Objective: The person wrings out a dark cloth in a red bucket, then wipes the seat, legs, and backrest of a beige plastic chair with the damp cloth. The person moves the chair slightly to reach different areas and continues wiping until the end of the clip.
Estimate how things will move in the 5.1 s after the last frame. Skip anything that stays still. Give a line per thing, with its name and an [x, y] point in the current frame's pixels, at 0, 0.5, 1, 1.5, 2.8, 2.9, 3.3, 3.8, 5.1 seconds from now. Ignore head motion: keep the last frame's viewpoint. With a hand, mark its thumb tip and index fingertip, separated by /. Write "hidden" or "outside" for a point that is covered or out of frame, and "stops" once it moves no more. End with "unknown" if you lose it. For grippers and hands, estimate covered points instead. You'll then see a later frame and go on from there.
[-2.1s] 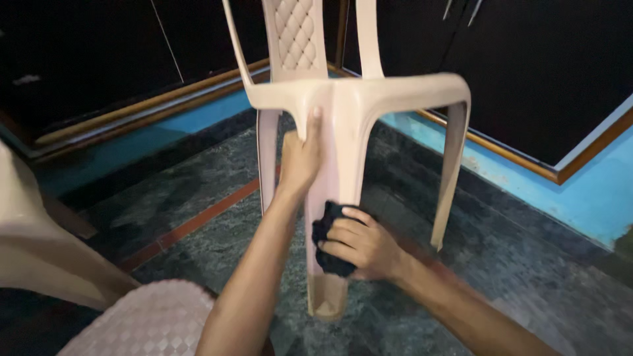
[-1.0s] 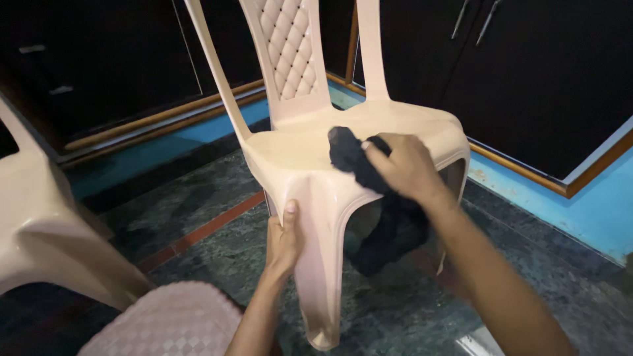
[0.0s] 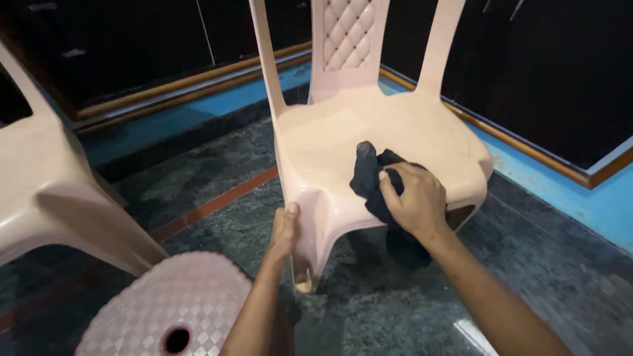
dark cloth: [386, 190] [437, 145] [408, 155] [384, 141] [330, 156] [351, 171] [456, 157] [348, 185] [408, 154]
beige plastic chair with quilted backrest: [368, 138] [361, 139] [369, 141] [371, 134] [370, 138] [371, 142] [370, 146] [353, 150] [339, 142]
left hand: [293, 204]/[303, 222] [305, 177]/[264, 147] [369, 181]/[358, 157] [393, 182]/[366, 136] [395, 187]/[362, 129] [393, 185]/[361, 129] [394, 201]/[364, 147] [292, 151]/[283, 127] [375, 167]/[338, 136]
right hand: [383, 175]/[385, 171] [490, 82]/[484, 75] [387, 175]/[384, 152] [361, 143]/[359, 122] [333, 181]/[323, 152] [350, 194]/[336, 167] [435, 165]/[433, 148] [307, 187]/[303, 170] [388, 148]/[382, 131]

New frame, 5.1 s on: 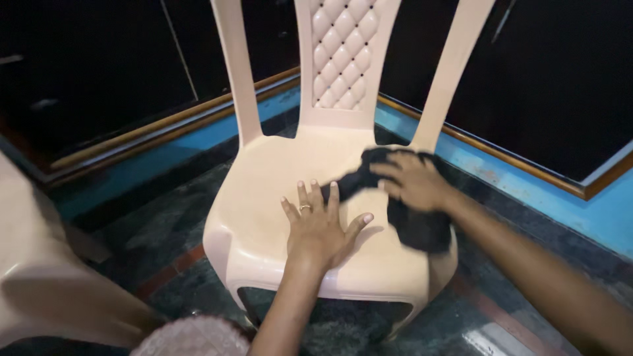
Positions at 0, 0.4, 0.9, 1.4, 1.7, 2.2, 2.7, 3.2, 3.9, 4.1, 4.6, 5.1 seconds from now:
dark cloth: [404, 193] [391, 214] [367, 218] [372, 168] [369, 216] [360, 206] [380, 232] [383, 305] [390, 297] [373, 327] [388, 293] [385, 294]
beige plastic chair with quilted backrest: [331, 193] [332, 197] [329, 193] [328, 188] [325, 178] [321, 182] [317, 181] [331, 199] [332, 200] [329, 205] stops
left hand: [371, 218]/[330, 182] [371, 215]/[330, 181] [384, 217]/[341, 173] [355, 199]/[322, 173] [332, 184]/[300, 161] [350, 220]/[345, 214] [366, 232]/[345, 198] [384, 249]/[363, 219] [388, 251]/[365, 219] [388, 252]/[364, 221] [390, 255]/[366, 223] [392, 254]/[368, 223]
right hand: [382, 188]/[374, 169] [365, 227]/[352, 203] [332, 225]/[316, 193] [360, 175]/[355, 155] [358, 251]/[349, 220] [345, 216]/[337, 197] [362, 245]/[369, 227] [368, 322]/[373, 309] [376, 296]/[384, 290] [362, 332]/[367, 328] [387, 285]/[390, 281] [385, 289]/[390, 281]

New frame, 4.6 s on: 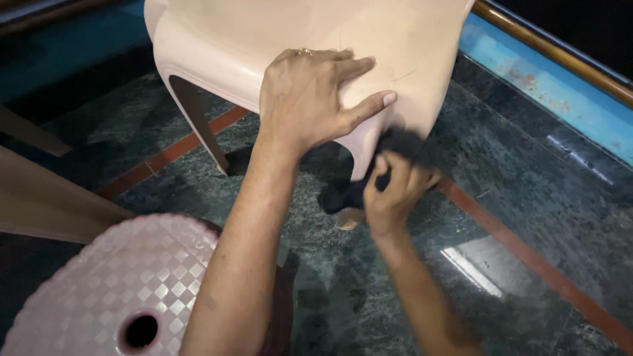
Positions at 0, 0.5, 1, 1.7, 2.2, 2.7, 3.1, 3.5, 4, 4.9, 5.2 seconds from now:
dark cloth: [381, 170] [377, 166] [361, 217] [398, 104] [366, 209] [392, 164] [389, 117] [371, 196] [365, 208] [399, 66] [397, 44]
beige plastic chair with quilted backrest: [316, 28] [318, 30] [318, 31] [320, 15] [313, 31] [313, 21] [310, 24] [307, 36] [311, 20] [294, 4] [300, 12]
left hand: [393, 99]/[364, 64] [396, 99]/[367, 64] [394, 98]/[367, 63] [379, 94]/[356, 78] [384, 93]/[367, 66] [383, 96]/[363, 71] [369, 89]/[360, 75] [376, 88]/[363, 71] [375, 83]/[363, 64] [352, 112]/[354, 90] [356, 119]/[349, 103]
right hand: [381, 161]/[385, 157] [378, 158]/[386, 152] [355, 220]/[359, 209] [382, 109]/[394, 105] [347, 208]/[358, 207] [362, 169]/[375, 167] [375, 116]/[384, 96] [354, 200]/[370, 190] [358, 201]/[364, 199] [382, 51]/[381, 33] [362, 46]/[364, 28]

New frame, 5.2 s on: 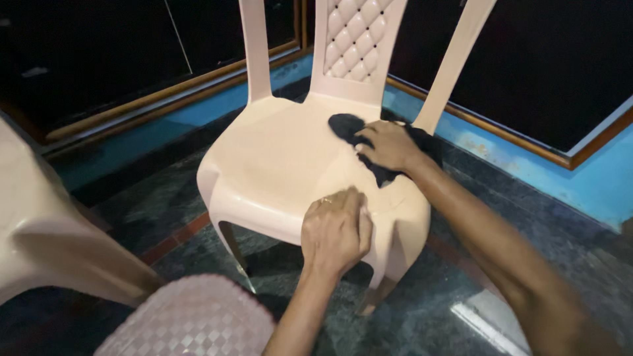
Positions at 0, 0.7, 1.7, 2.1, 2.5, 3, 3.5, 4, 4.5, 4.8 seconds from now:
dark cloth: [384, 146] [394, 206] [419, 193] [357, 217] [419, 208] [369, 214] [421, 191] [376, 221] [389, 188] [382, 172]
beige plastic chair with quilted backrest: [321, 148] [325, 157] [352, 160] [352, 159] [351, 155] [352, 155] [350, 163] [348, 170] [352, 172] [352, 175]
left hand: [365, 213]/[358, 201] [267, 245]/[283, 185] [313, 245]/[332, 197] [311, 243]/[314, 196] [312, 246]/[327, 198] [314, 242]/[319, 197] [311, 242]/[324, 200] [302, 259]/[319, 210] [319, 198]/[310, 176] [322, 190]/[302, 159]
right hand: [359, 149]/[358, 136] [389, 197]/[382, 175] [416, 221]/[410, 198] [326, 246]/[314, 217] [434, 232]/[425, 217] [332, 233]/[328, 207] [407, 168]/[401, 151] [363, 210]/[336, 198] [354, 192]/[362, 161] [353, 179]/[349, 149]

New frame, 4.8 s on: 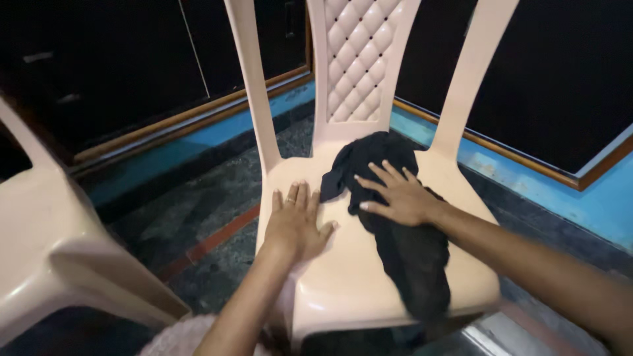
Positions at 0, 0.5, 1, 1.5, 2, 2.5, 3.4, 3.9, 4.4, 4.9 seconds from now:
dark cloth: [394, 203] [334, 186] [382, 244] [350, 186] [353, 163] [347, 130] [341, 82] [346, 8] [356, 71] outside
beige plastic chair with quilted backrest: [364, 208] [367, 209] [362, 203] [368, 221] [367, 223] [362, 217] [356, 213] [357, 211] [360, 210] [362, 209]
left hand: [334, 223]/[314, 189] [339, 211]/[305, 172] [322, 187]/[291, 164] [323, 121]/[310, 114] [318, 125]/[320, 132] [321, 119]/[318, 113] [306, 108]/[318, 112] [312, 120]/[316, 115] [318, 124]/[313, 114] [314, 112]/[320, 123]
right hand: [365, 209]/[360, 178] [310, 209]/[307, 172] [366, 217]/[349, 203] [325, 213]/[337, 185] [357, 185]/[352, 165] [360, 125]/[348, 108] [327, 96]/[323, 52] [332, 38]/outside [344, 96]/[337, 54] [371, 22]/outside

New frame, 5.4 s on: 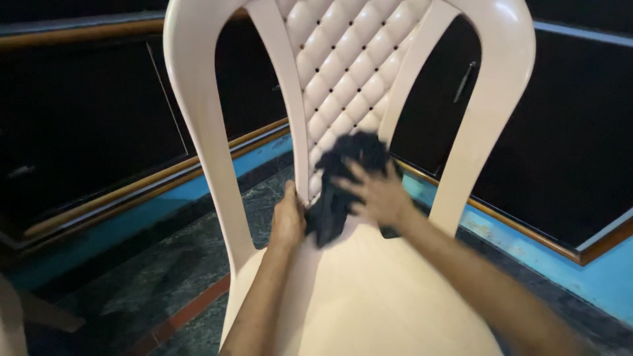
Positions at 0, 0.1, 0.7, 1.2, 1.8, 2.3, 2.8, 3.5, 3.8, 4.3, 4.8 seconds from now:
dark cloth: [348, 183] [355, 137] [316, 140] [320, 111] [313, 151] [385, 81] outside outside outside [305, 103] [327, 12]
beige plastic chair with quilted backrest: [348, 302] [349, 298] [334, 307] [332, 302] [337, 294] [347, 287] [345, 269] [339, 257] [340, 257] [337, 271] [339, 266]
left hand: [292, 185]/[300, 199] [288, 184]/[307, 204] [282, 183]/[301, 196] [281, 185]/[297, 201] [297, 186]/[296, 190] [301, 127]/[287, 103] [300, 131]/[292, 117] [298, 129]/[290, 120] [301, 129]/[292, 121] [308, 138]/[287, 107] [303, 137]/[296, 114]
right hand: [350, 209]/[332, 178] [352, 174]/[333, 136] [310, 176]/[299, 137] [334, 146]/[308, 113] [325, 176]/[306, 149] [398, 94]/[391, 44] outside outside outside [305, 143]/[288, 110] [324, 26]/outside

